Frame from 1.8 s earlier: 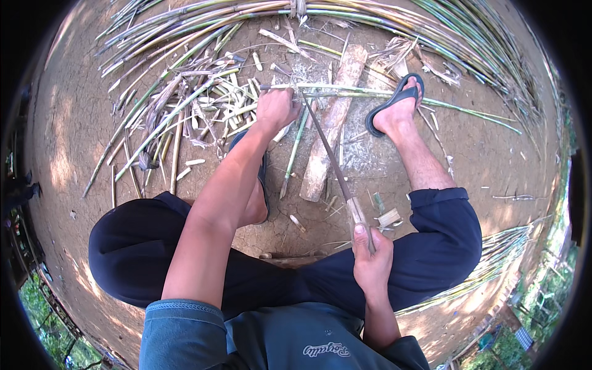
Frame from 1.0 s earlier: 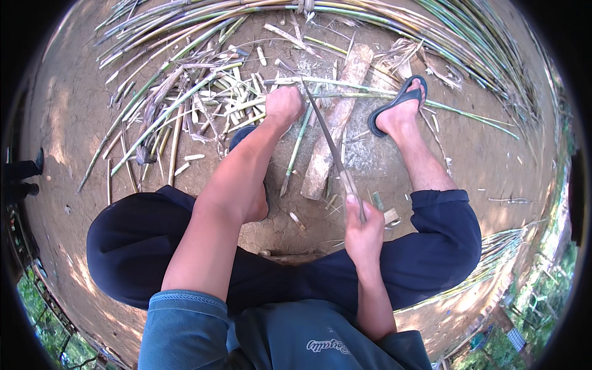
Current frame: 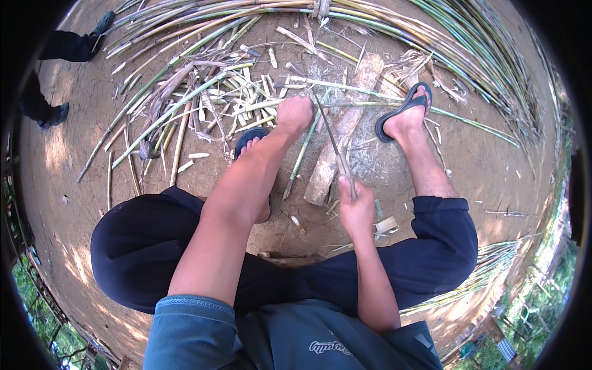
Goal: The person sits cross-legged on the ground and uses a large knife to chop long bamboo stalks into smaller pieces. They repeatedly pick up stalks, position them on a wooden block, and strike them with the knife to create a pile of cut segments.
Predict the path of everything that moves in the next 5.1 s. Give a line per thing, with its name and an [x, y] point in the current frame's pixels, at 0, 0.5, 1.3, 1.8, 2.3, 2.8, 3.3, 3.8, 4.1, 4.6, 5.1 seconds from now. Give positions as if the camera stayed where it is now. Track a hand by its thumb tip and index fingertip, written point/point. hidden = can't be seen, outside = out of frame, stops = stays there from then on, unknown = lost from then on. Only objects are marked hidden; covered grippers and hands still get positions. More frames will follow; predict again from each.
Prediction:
hand saw with wooden handle: [338, 155] [340, 161] [340, 152] [337, 160] [338, 160] [341, 161] [339, 162] [343, 166] [342, 167] [379, 151] [350, 165]
left hand: [306, 109]/[303, 111] [304, 107]/[302, 108] [306, 112]/[304, 114] [308, 121]/[305, 120] [317, 133]/[308, 133] [319, 133]/[310, 129] [311, 130]/[302, 130] [305, 129]/[300, 132] [311, 137]/[304, 139] [321, 141]/[316, 147] [311, 129]/[304, 127]
right hand: [344, 185]/[345, 203] [351, 197]/[351, 210] [347, 179]/[349, 197] [346, 190]/[349, 206] [347, 189]/[350, 201] [352, 198]/[356, 208] [348, 193]/[352, 207] [354, 196]/[360, 214] [358, 195]/[364, 216] [379, 204]/[379, 230] [363, 205]/[373, 228]

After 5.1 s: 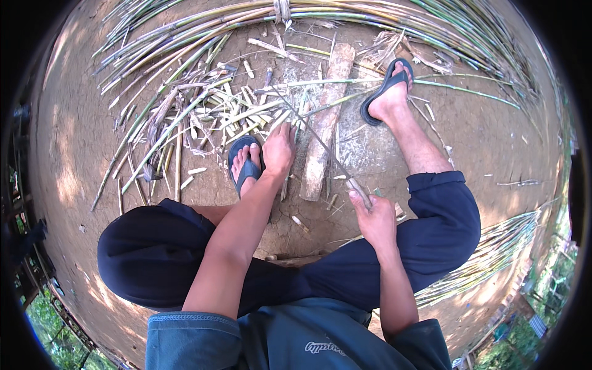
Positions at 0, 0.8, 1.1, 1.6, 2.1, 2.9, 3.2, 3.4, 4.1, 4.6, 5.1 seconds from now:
hand saw with wooden handle: [333, 155] [326, 147] [331, 150] [321, 156] [319, 161] [333, 176] [368, 144] [349, 160] [369, 138] [398, 126] [412, 131]
yellow-green bamboo stalk: [353, 95] [346, 98] [349, 99] [346, 101] [346, 102] [345, 98] [352, 97] [351, 98] [355, 100] [362, 100] [387, 93]
left hand: [295, 128]/[288, 128] [294, 124]/[293, 129] [290, 127]/[289, 132] [283, 130]/[281, 138] [281, 136]/[281, 144] [269, 145]/[266, 149] [278, 135]/[279, 133] [291, 139]/[295, 139] [322, 123]/[328, 124] [343, 127]/[350, 130] [328, 108]/[335, 113]
right hand: [352, 192]/[368, 215] [339, 172]/[359, 188] [348, 176]/[368, 191] [343, 194]/[363, 208] [340, 197]/[358, 209] [358, 212]/[365, 233] [378, 192]/[371, 218] [364, 197]/[363, 222] [378, 194]/[371, 217] [396, 199]/[383, 221] [407, 206]/[393, 226]

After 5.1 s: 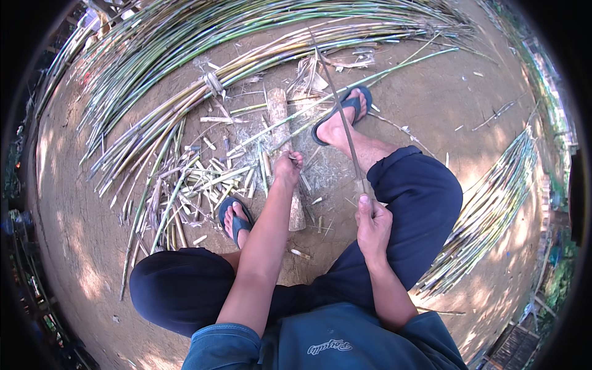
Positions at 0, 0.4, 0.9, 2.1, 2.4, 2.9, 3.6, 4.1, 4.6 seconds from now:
hand saw with wooden handle: [348, 134] [334, 170] [343, 183] stops
yellow-green bamboo stalk: [326, 113] [317, 92] [349, 117] [357, 104] [377, 111] [450, 150] [540, 238] hidden hidden
pale green bamboo stalk: [313, 105] [313, 105] [313, 105] [313, 105] [313, 105] [313, 105] [313, 105] [313, 105] [296, 75]
left hand: [284, 149]/[291, 150] [253, 139]/[260, 140] [290, 199]/[282, 208] [253, 159]/[242, 183] [272, 175]/[262, 210] [320, 223]/[310, 257] [274, 209]/[270, 216] [201, 170]/[195, 169] [215, 125]/[212, 119]
right hand: [363, 197]/[362, 220] [317, 194]/[314, 204] [279, 177]/[270, 190] [409, 145]/[422, 155] [383, 128]/[374, 146] [433, 175]/[418, 171] [514, 265]/[514, 266] [449, 259]/[458, 267] [491, 261]/[497, 260]

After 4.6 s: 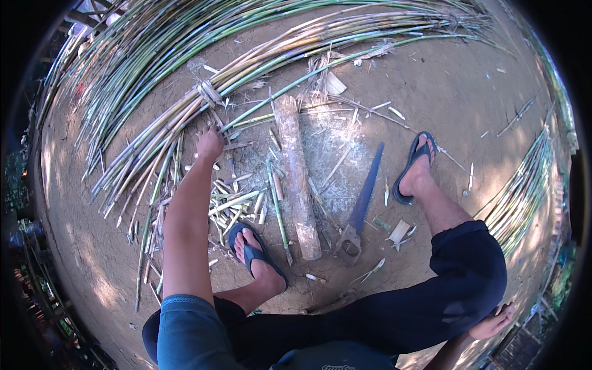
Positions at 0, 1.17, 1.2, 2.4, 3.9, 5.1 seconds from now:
hand saw with wooden handle: [361, 208] [382, 212] [385, 213] [310, 220] [312, 231] [318, 221]
pale green bamboo stalk: [310, 74] [333, 146] [331, 146] [329, 147] [322, 149] [336, 143]
left hand: [220, 135]/[216, 127] [280, 188]/[277, 185] [279, 189]/[276, 186] [281, 189]/[280, 185] [278, 191]/[277, 188] [291, 186]/[288, 187]
right hand: [503, 306]/[509, 303] [362, 247]/[368, 241] [364, 250]/[371, 245] [337, 261]/[338, 264] [341, 268]/[352, 281] [340, 251]/[352, 265]

